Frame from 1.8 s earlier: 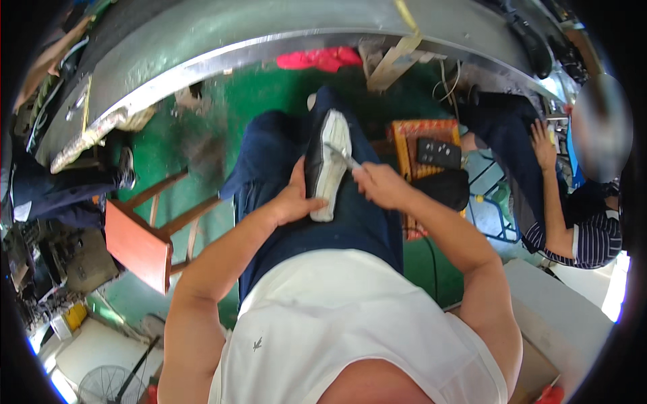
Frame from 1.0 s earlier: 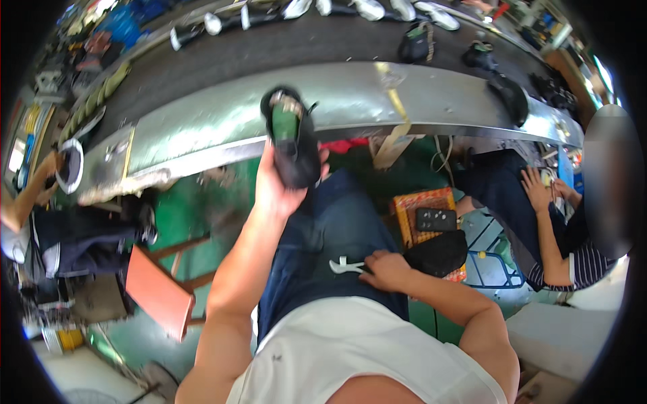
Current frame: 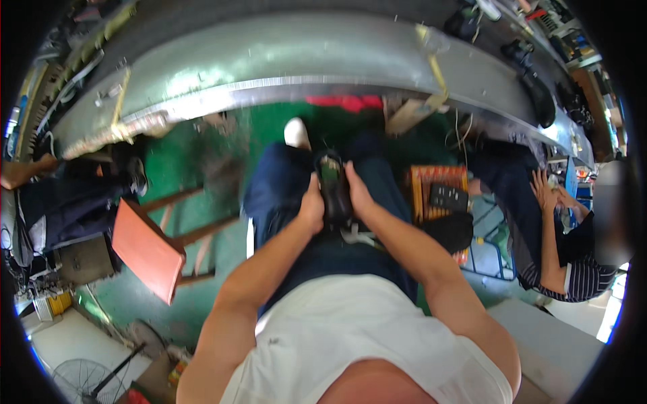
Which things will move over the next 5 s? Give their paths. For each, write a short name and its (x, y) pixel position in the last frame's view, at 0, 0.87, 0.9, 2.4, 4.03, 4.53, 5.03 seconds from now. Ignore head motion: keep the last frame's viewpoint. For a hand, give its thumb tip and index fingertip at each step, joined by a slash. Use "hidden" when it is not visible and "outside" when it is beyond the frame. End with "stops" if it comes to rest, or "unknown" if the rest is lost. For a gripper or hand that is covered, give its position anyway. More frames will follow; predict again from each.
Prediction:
black ankle boot with white bottom: (334, 190) (359, 110) (366, 92) outside outside stops
metal lasting pliers: (362, 238) (362, 238) (362, 238) hidden (359, 237) (376, 231) (383, 216)
black ankle boot with white bottom: outside outside outside outside (306, 21) stops
left hand: (312, 174)/(331, 176) (353, 179)/(352, 129) (353, 158)/(351, 108) outside (189, 18)/(177, 13) (263, 188)/(247, 188) (216, 208)/(205, 210)
right hand: (350, 161)/(330, 163) (410, 171)/(386, 116) (412, 155)/(398, 105) outside (376, 240)/(385, 231) (389, 243)/(391, 230) (392, 227)/(394, 211)

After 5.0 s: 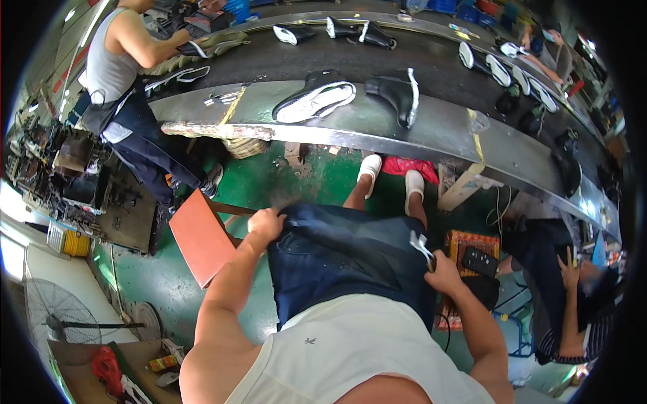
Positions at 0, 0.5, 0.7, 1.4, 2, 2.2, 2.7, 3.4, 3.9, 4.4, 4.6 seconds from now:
metal lasting pliers: (425, 251) (418, 256) (427, 253) (425, 211) (410, 254) (409, 248) (411, 238) (418, 250) (426, 219) (406, 271) (400, 270)
black ankle boot with white bottom: (396, 96) (393, 90) (396, 90) (388, 247) (385, 238) (382, 241) (382, 245) (387, 250) (389, 248) (389, 251) (396, 249)
left hand: (287, 220)/(276, 220) (419, 109)/(377, 96) (411, 111)/(382, 101) (391, 240)/(381, 209) (383, 215)/(387, 198) (385, 223)/(387, 199) (389, 219)/(390, 208) (400, 220)/(397, 213) (397, 228)/(398, 216) (371, 268)/(374, 243) (379, 275)/(368, 245)
right hand: (429, 275)/(433, 262) (418, 277)/(425, 263) (423, 275)/(428, 265) (408, 231)/(414, 226) (413, 276)/(407, 268) (408, 263)/(403, 262) (412, 249)/(408, 254) (414, 260)/(416, 267) (416, 239)/(413, 251) (414, 287)/(415, 283) (414, 287)/(413, 270)

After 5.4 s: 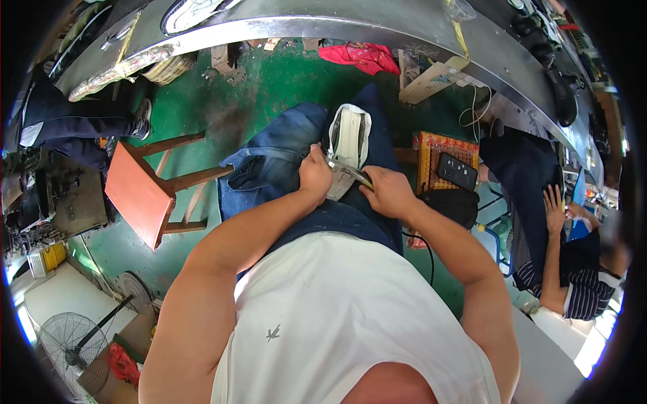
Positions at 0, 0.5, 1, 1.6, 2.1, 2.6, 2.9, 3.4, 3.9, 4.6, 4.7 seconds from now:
metal lasting pliers: (351, 172) (370, 160) (377, 165) (362, 146) (363, 162) (401, 170) (401, 163) (383, 166) (387, 166) (368, 159) (373, 153)
black ankle boot with white bottom: (347, 146) (356, 154) (355, 153) (352, 155) (354, 157) (353, 122) (337, 135) (363, 151) (372, 155) (357, 141) (357, 142)
left hand: (315, 144)/(321, 144) (334, 155)/(327, 142) (344, 169)/(344, 143) (343, 172)/(353, 150) (344, 179)/(324, 141) (328, 141)/(335, 98) (378, 109)/(367, 87) (343, 157)/(342, 150) (355, 167)/(349, 160) (348, 137)/(339, 124) (351, 138)/(341, 124)
right hand: (365, 188)/(369, 179) (388, 175)/(388, 148) (391, 178)/(393, 168) (372, 152)/(382, 161) (373, 174)/(380, 185) (391, 190)/(387, 184) (393, 185)/(389, 180) (390, 191)/(382, 188) (404, 193)/(404, 188) (369, 175)/(377, 178) (381, 171)/(388, 173)

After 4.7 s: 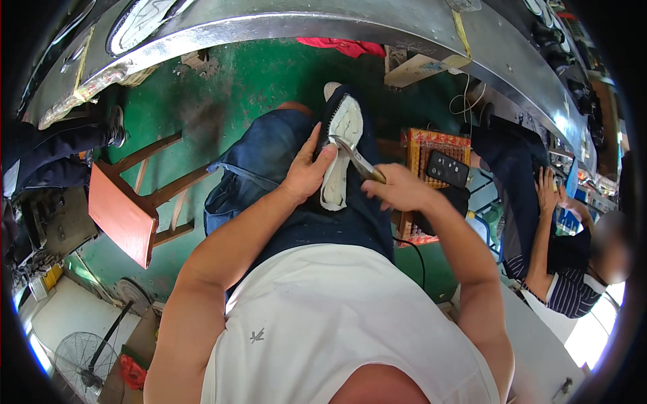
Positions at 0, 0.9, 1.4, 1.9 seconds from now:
metal lasting pliers: (358, 161) (361, 153) (375, 125) (360, 121)
left hand: (333, 147)/(321, 126) (336, 153)/(329, 120) (337, 151)/(345, 128) (337, 154)/(324, 121)
right hand: (367, 182)/(375, 182) (357, 168)/(358, 180) (373, 148)/(375, 164) (367, 140)/(373, 157)

